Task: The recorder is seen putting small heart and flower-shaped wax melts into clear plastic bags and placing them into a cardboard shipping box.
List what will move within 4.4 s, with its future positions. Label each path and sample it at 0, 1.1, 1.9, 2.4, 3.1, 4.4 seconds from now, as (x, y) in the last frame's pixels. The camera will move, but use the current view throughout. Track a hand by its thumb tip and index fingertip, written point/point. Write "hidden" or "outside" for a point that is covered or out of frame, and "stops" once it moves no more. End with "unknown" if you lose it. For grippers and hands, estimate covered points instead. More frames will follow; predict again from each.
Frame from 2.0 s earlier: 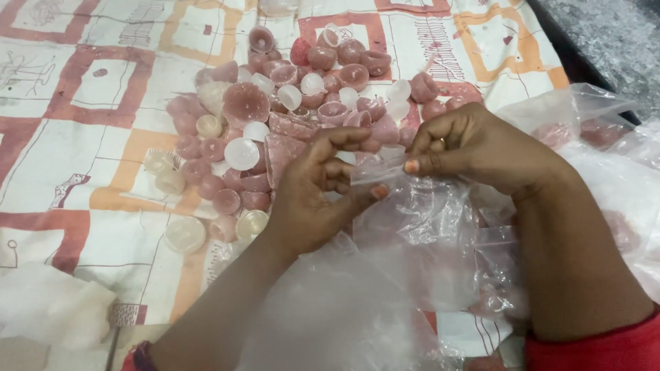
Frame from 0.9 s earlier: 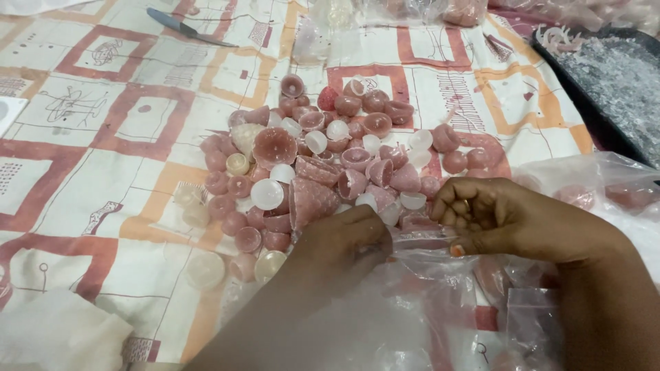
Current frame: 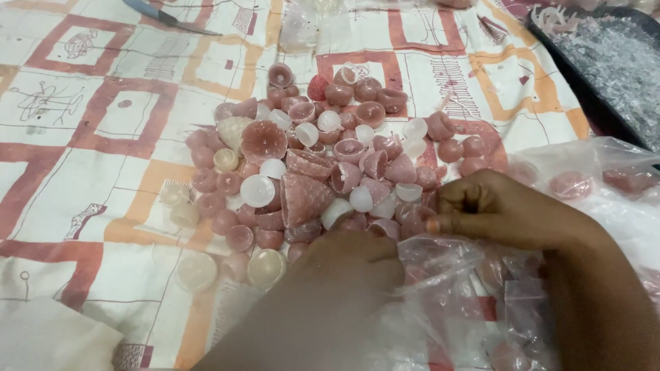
clear zip bag: (443, 289) (435, 292) (415, 286) (421, 305) (417, 278) (422, 262)
large pink wax cone: (415, 220) (420, 205) (415, 249) (412, 263) (409, 249) (399, 242)
large pink wax cone: (304, 199) (304, 199) (304, 199) (304, 199) (420, 185) (446, 277)
left hand: (383, 310)/(389, 291) (379, 310)/(400, 278) (388, 283)/(389, 254) (402, 301)/(413, 269) (381, 278)/(379, 259) (365, 243)/(364, 226)
right hand: (437, 228)/(447, 232) (456, 214)/(439, 184) (437, 247)/(424, 246) (336, 209)/(285, 179) (450, 196)/(437, 163) (461, 235)/(453, 229)

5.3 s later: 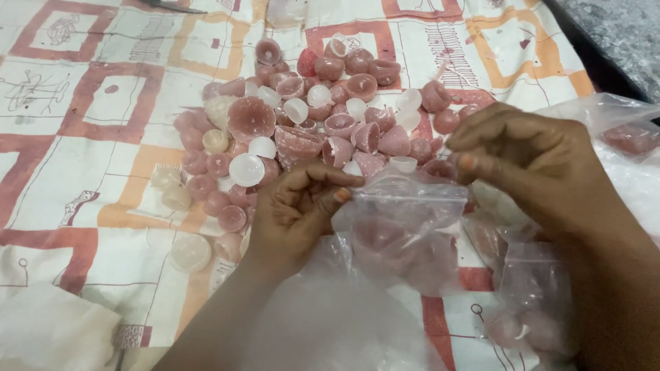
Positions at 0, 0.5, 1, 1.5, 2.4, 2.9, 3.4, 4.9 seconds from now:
clear zip bag: (400, 232) (402, 243) (401, 249) (413, 282) (410, 286) (405, 278) (406, 275) (388, 274)
small white wax cup: (353, 170) (353, 170) (353, 170) (353, 170) (353, 170) (353, 170) (343, 172) (404, 262)
left hand: (343, 197)/(348, 183) (363, 219)/(359, 199) (366, 229)/(364, 205) (370, 257)/(376, 233) (355, 283)/(357, 266) (369, 278)/(376, 257) (375, 276)/(390, 235) (367, 265)/(368, 249)
right hand: (471, 164)/(463, 160) (450, 249)/(442, 222) (463, 258)/(470, 254) (477, 215)/(484, 230) (397, 201)/(367, 184) (372, 217)/(346, 190) (366, 219)/(350, 187) (433, 291)/(416, 250)

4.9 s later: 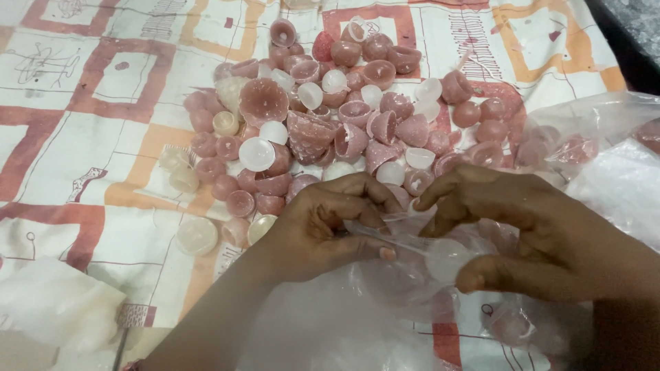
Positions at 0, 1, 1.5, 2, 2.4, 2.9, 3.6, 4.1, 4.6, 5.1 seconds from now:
clear zip bag: (407, 268) (410, 234) (412, 233) (410, 241) (413, 241) (411, 246) (410, 244) (410, 246) (409, 246) (415, 248)
small white wax cup: (448, 260) (428, 213) (430, 213) hidden hidden hidden hidden hidden hidden hidden
left hand: (385, 257)/(387, 242) (382, 228)/(385, 170) (381, 208)/(369, 193) (383, 210)/(377, 196) (385, 212)/(375, 202) (385, 216)/(376, 208) (383, 215)/(376, 203) (385, 220)/(387, 205) (388, 223)/(389, 209) (391, 231)/(393, 218)
right hand: (456, 288)/(439, 245) (463, 234)/(470, 223) (464, 209)/(479, 208) (413, 223)/(412, 200) (414, 223)/(415, 203) (414, 223)/(417, 210) (406, 226)/(415, 211) (407, 227)/(418, 210) (411, 232)/(422, 213) (416, 230)/(421, 216)

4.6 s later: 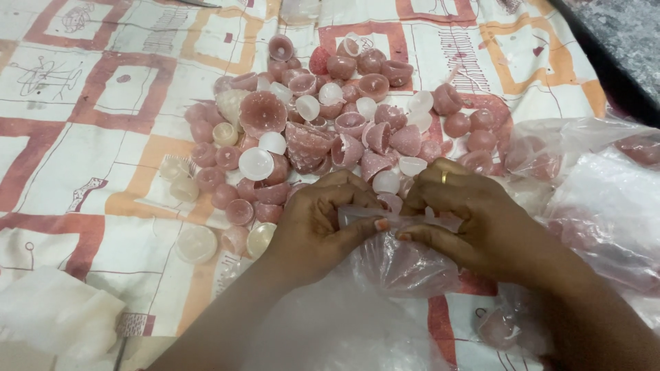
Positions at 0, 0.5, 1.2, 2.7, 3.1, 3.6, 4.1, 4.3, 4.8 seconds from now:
left hand: (381, 229)/(382, 216) (385, 237)/(386, 224) (387, 239)/(384, 227) (374, 232)/(361, 217) (380, 237)/(366, 216) (382, 232)/(379, 214) (384, 238)/(384, 225) (388, 241)/(390, 225) (389, 241)/(392, 227)
right hand: (404, 237)/(414, 220) (408, 235)/(413, 222) (411, 237)/(421, 225) (410, 236)/(420, 226) (408, 237)/(416, 227) (432, 236)/(441, 221) (423, 236)/(429, 224) (418, 240)/(422, 230) (431, 237)/(448, 225)

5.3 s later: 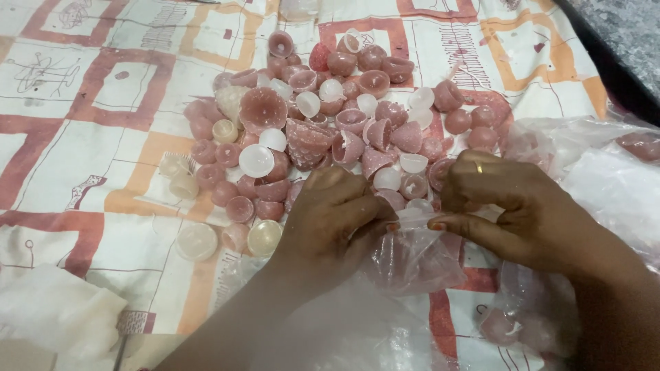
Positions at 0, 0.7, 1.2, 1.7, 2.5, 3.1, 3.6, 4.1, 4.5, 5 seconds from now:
clear zip bag: (415, 253) (416, 253) (417, 254) (412, 248) (416, 242) (413, 244) outside (633, 254) (659, 199) (659, 199)
clear zip bag: hidden hidden hidden hidden hidden hidden hidden (341, 332) (341, 340) (479, 222)
left hand: (385, 233)/(386, 221) (390, 230)/(386, 220) (388, 233)/(390, 221) (384, 222)/(373, 211) (377, 212)/(360, 202) (377, 203)/(367, 201) (322, 165)/(348, 166) (333, 168)/(356, 177) (346, 201)/(388, 202) (345, 183)/(385, 178)
right hand: (437, 232)/(450, 220) (426, 228)/(437, 221) (415, 234)/(417, 222) (439, 219)/(467, 208) (466, 212)/(470, 199) (420, 235)/(424, 208) (659, 270)/(654, 262) (589, 297)/(574, 261) (381, 306)/(384, 290) (565, 164)/(555, 162)

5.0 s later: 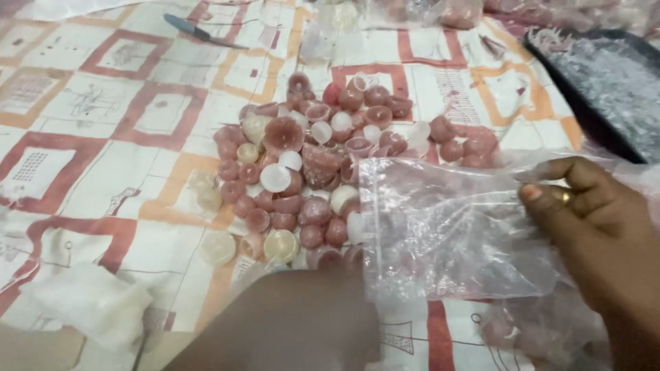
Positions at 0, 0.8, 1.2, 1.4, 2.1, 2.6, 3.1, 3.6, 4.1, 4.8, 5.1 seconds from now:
clear zip bag: (459, 229) (376, 214) (382, 235) (376, 270) (388, 277) (407, 268) (414, 301) (412, 276) (411, 279) (412, 283) (427, 278)
small pink wax cup: (460, 216) (460, 216) (460, 216) (460, 216) (460, 216) (460, 216) (460, 216) (455, 206) (457, 210) (410, 255) (419, 248)
left hand: (351, 194)/(384, 194) (330, 197)/(327, 170) (334, 221)/(336, 195) (363, 242)/(367, 216) (375, 242)/(364, 225) (370, 274)/(370, 257) (318, 263)/(322, 252) (370, 283)/(385, 265) (375, 277)/(397, 260) (376, 274)/(390, 266) (386, 297)/(406, 276)
right hand: (526, 185)/(520, 184) (440, 235)/(445, 226) (436, 199)/(436, 179) (422, 196)/(423, 189) (409, 240)/(407, 230) (437, 226)/(430, 221) (453, 218)/(458, 209) (452, 210)/(455, 196) (454, 213)/(454, 210) (430, 259)/(416, 247) (445, 236)/(459, 246)

